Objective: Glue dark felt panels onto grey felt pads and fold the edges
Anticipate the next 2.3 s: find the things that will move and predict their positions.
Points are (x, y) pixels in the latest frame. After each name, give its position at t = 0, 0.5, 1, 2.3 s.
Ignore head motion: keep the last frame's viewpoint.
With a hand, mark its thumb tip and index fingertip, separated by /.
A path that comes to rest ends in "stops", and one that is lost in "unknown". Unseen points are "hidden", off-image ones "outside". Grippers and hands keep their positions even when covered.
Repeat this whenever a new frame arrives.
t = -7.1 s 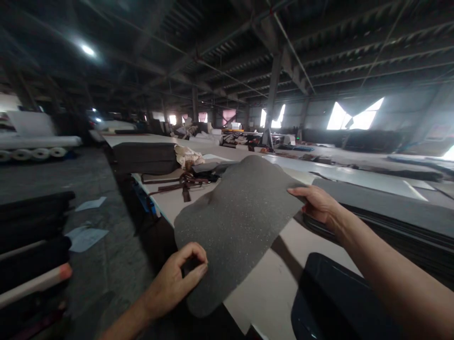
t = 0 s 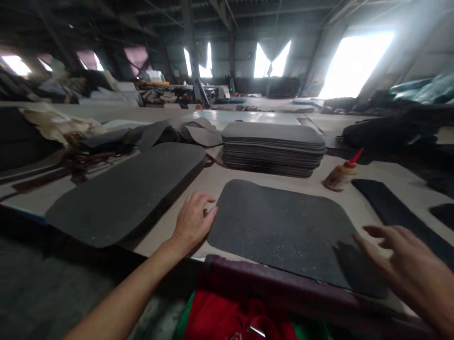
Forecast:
grey felt pad: (287, 230) (276, 229) (275, 230) (294, 126)
left hand: (216, 209)/(216, 205) (263, 226)/(262, 205) (243, 198)/(234, 185) (228, 137)/(230, 140)

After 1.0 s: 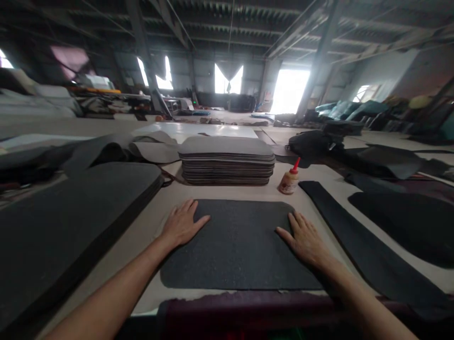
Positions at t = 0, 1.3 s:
grey felt pad: (243, 244) (241, 144)
left hand: (206, 216)/(197, 203) (178, 158)/(182, 159)
right hand: (278, 229)/(289, 215) (294, 154)/(296, 158)

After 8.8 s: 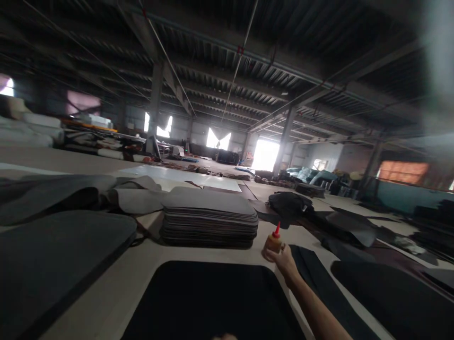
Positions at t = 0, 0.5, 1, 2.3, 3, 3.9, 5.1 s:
glue bottle with red nozzle: (273, 246) (267, 256) (258, 270) (181, 339) (177, 300) (174, 302) (244, 252)

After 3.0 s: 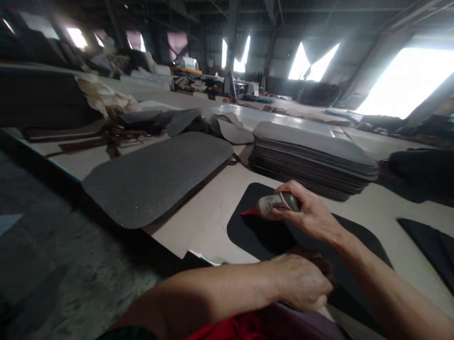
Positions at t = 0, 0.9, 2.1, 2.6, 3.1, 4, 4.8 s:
glue bottle with red nozzle: (275, 205) (274, 206) (342, 199) (399, 238) outside outside (285, 234)
left hand: (331, 297)/(326, 292) (329, 297)/(327, 293) (329, 291)/(332, 287) (326, 285)/(333, 287) (326, 284)/(333, 285) (303, 299)/(300, 288) (281, 296)/(282, 288)
right hand: (274, 208)/(277, 198) (273, 210)/(273, 200) (345, 199)/(347, 190) unknown

